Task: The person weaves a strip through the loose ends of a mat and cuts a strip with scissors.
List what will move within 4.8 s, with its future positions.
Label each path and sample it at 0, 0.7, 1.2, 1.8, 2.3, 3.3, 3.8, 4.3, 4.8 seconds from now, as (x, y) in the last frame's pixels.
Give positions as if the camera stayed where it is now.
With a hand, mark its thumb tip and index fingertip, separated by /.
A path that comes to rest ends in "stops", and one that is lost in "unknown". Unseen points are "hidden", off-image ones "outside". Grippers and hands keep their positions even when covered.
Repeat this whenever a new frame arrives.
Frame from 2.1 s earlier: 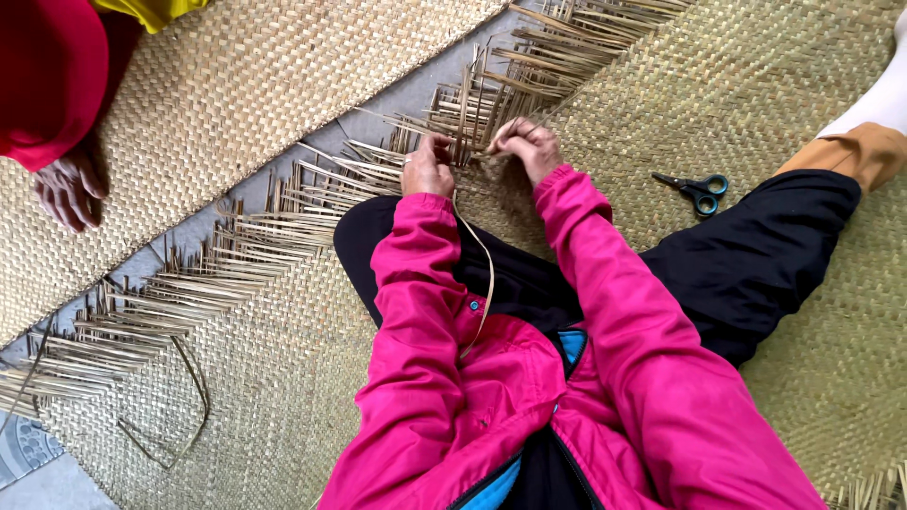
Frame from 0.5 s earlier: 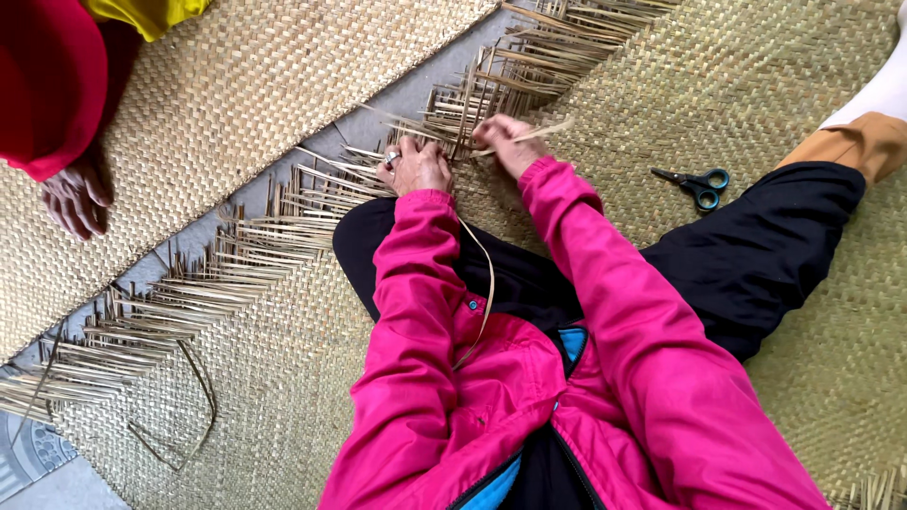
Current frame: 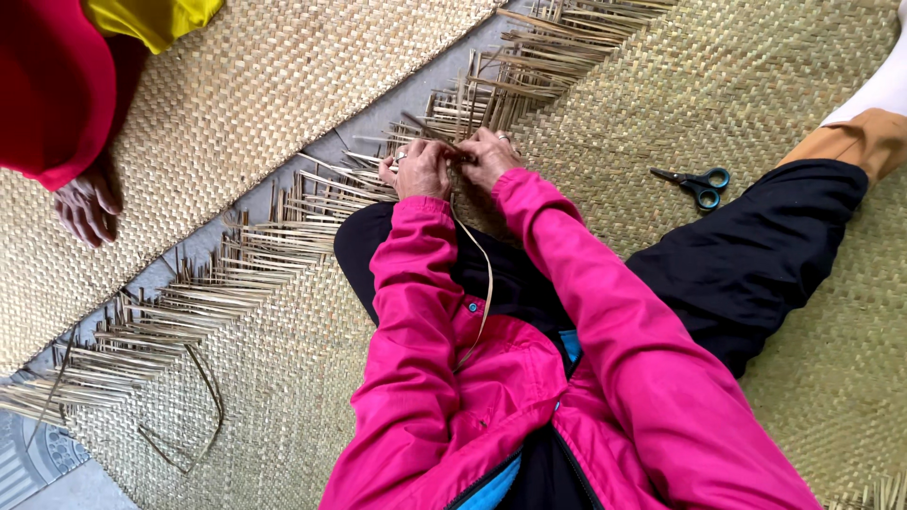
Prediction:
left hand: (445, 153)/(443, 155) (466, 161)/(461, 157) (451, 163)/(442, 162) (455, 165)/(453, 158) (451, 173)/(456, 168) (456, 156)/(460, 146) (444, 162)/(445, 153) (441, 156)/(448, 136) (465, 167)/(453, 156)
right hand: (463, 168)/(455, 156) (459, 153)/(456, 151) (499, 130)/(487, 139) (480, 153)/(478, 148) (480, 159)/(473, 150) (488, 131)/(480, 129) (489, 130)/(482, 130) (486, 130)/(480, 129) (495, 125)/(487, 127)

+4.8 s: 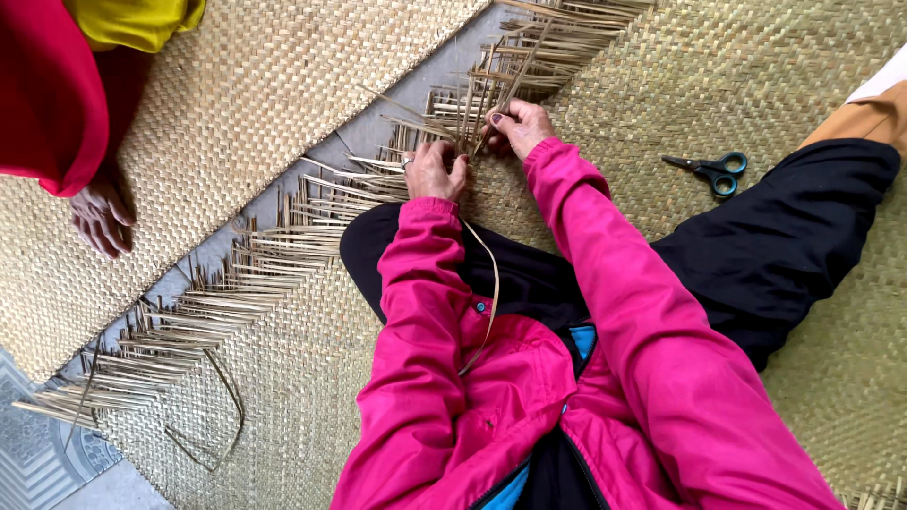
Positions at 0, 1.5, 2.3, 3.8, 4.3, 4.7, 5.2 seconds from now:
left hand: (464, 161)/(451, 150) (444, 162)/(455, 147) (438, 148)/(434, 141) (457, 156)/(455, 154) (455, 159)/(456, 155) (452, 159)/(451, 153) (452, 156)/(449, 134)
right hand: (492, 117)/(483, 118) (499, 113)/(494, 115) (502, 111)/(497, 113) (482, 130)/(478, 131) (473, 140)/(468, 132) (473, 137)/(468, 132) (492, 110)/(486, 117)

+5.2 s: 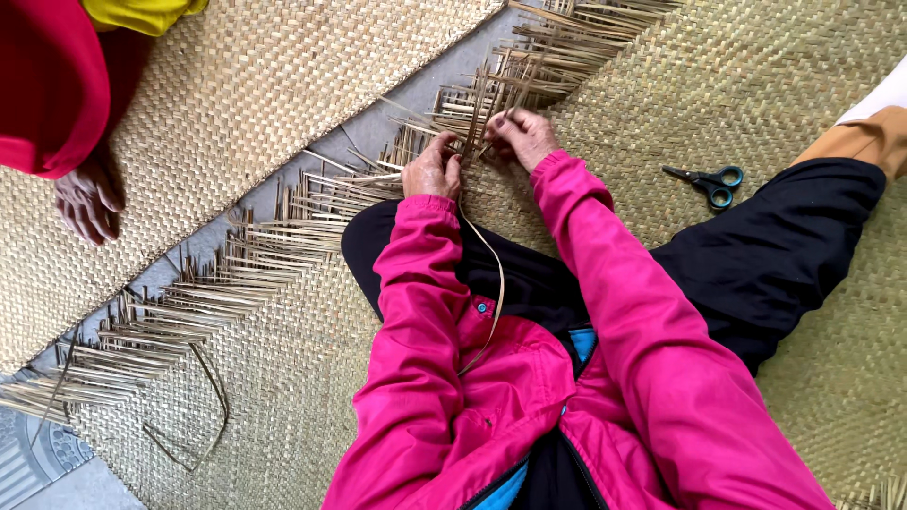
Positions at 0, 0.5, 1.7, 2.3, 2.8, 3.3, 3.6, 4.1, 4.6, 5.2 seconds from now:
left hand: (457, 158)/(455, 135) (464, 157)/(461, 150) (457, 161)/(461, 156) (451, 161)/(465, 146) (456, 155)/(461, 140) (464, 158)/(462, 148) (471, 154)/(471, 150) (460, 163)/(464, 140) (453, 159)/(458, 146) (453, 160)/(455, 151)
right hand: (500, 114)/(493, 120) (481, 141)/(474, 135) (478, 141)/(480, 136) (480, 136)/(478, 133) (474, 145)/(475, 142) (474, 142)/(475, 137) (475, 140)/(473, 136) (479, 121)/(477, 119) (457, 223)/(461, 219) (476, 245)/(479, 245)

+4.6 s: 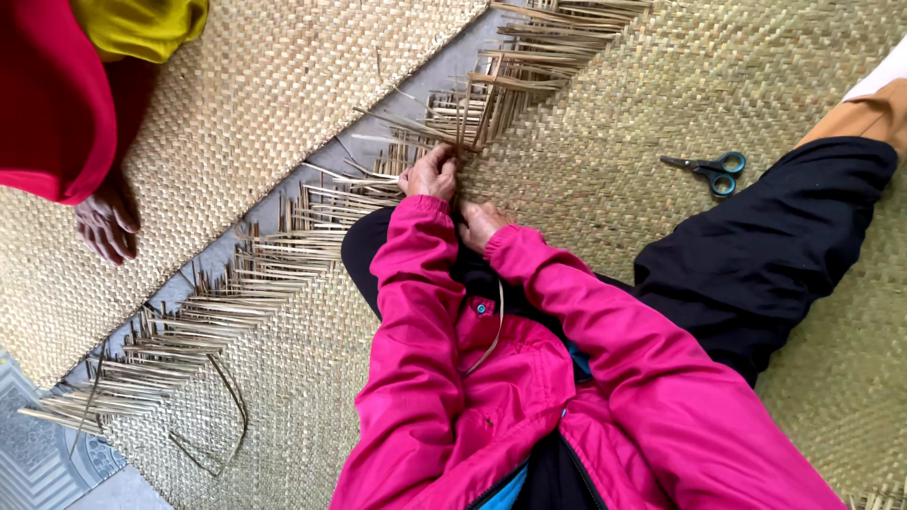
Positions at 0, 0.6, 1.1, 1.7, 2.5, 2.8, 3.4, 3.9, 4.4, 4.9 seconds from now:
left hand: (451, 161)/(455, 148) (450, 161)/(451, 153) (421, 171)/(384, 139) (463, 152)/(464, 150) (471, 153)/(462, 152) (458, 154)/(452, 155) (449, 146)/(463, 152) (434, 133)/(448, 144) (451, 157)/(456, 148) (464, 161)/(476, 147)
right hand: (457, 225)/(461, 220) (476, 246)/(481, 245) (464, 154)/(461, 145) (469, 134)/(467, 127) (487, 140)/(480, 134) (488, 146)/(472, 137) (476, 143)/(467, 136) (476, 136)/(475, 134) (475, 132)/(475, 130) (474, 124)/(473, 133)

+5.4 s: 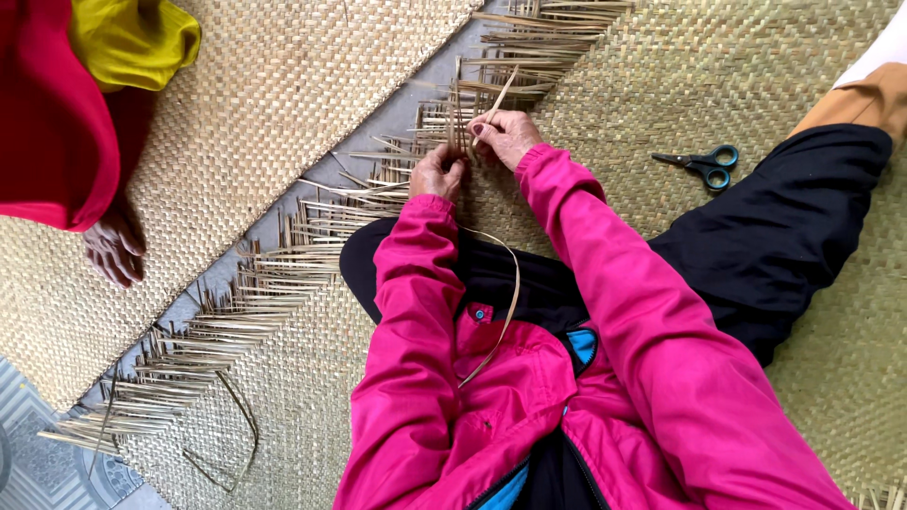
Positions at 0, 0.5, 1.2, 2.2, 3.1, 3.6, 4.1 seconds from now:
left hand: (467, 161)/(466, 153) (428, 163)/(404, 142) (449, 156)/(449, 152) (429, 177)/(444, 165) (431, 172)/(448, 157) (431, 174)/(446, 157) (447, 171)/(453, 147)
right hand: (469, 126)/(467, 132) (547, 88)/(514, 107) (468, 210)/(461, 174) (460, 193)/(469, 150) (469, 189)/(490, 143) (456, 194)/(485, 144) (463, 168)/(472, 150)

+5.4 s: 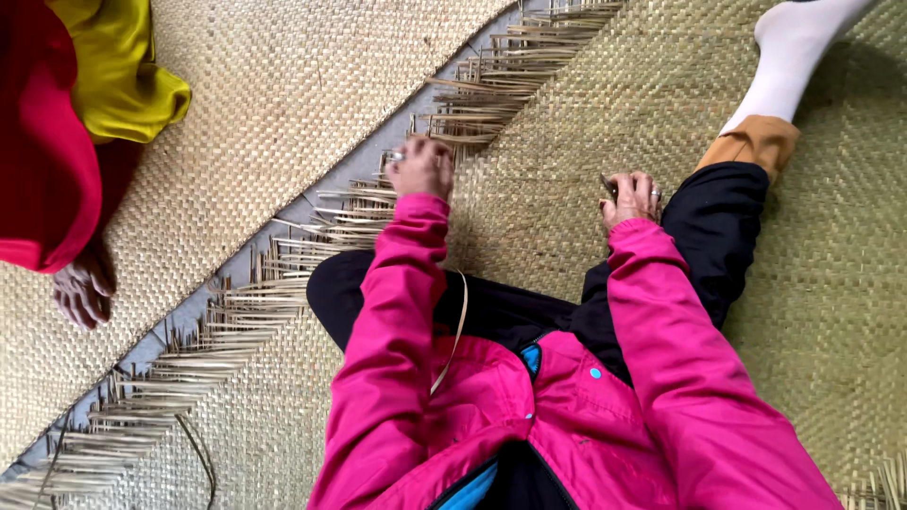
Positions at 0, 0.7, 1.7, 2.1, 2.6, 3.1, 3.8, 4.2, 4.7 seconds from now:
black scissors with teal-lined handles: (618, 191) (623, 206) (584, 202) (525, 231) (508, 253) (447, 272) (450, 275) (568, 202) (610, 200)
long pale straw strip: (462, 319) (458, 343) (424, 352) (429, 358) (430, 357) (429, 353) (432, 356) (382, 395) hidden
left hand: (449, 159)/(440, 158) (464, 306)/(463, 300) (389, 292)/(386, 293) (392, 299)/(388, 301) (396, 290)/(394, 295) (390, 285)/(391, 290) (387, 289)/(387, 293) (292, 386)/(283, 377) (447, 278)/(426, 268)
right hand: (604, 203)/(612, 182) (628, 236)/(639, 200) (577, 216)/(580, 212) (524, 247)/(521, 246) (509, 261)/(508, 270) (448, 279)/(461, 292) (457, 285)/(461, 291) (571, 222)/(579, 206) (588, 238)/(585, 220)

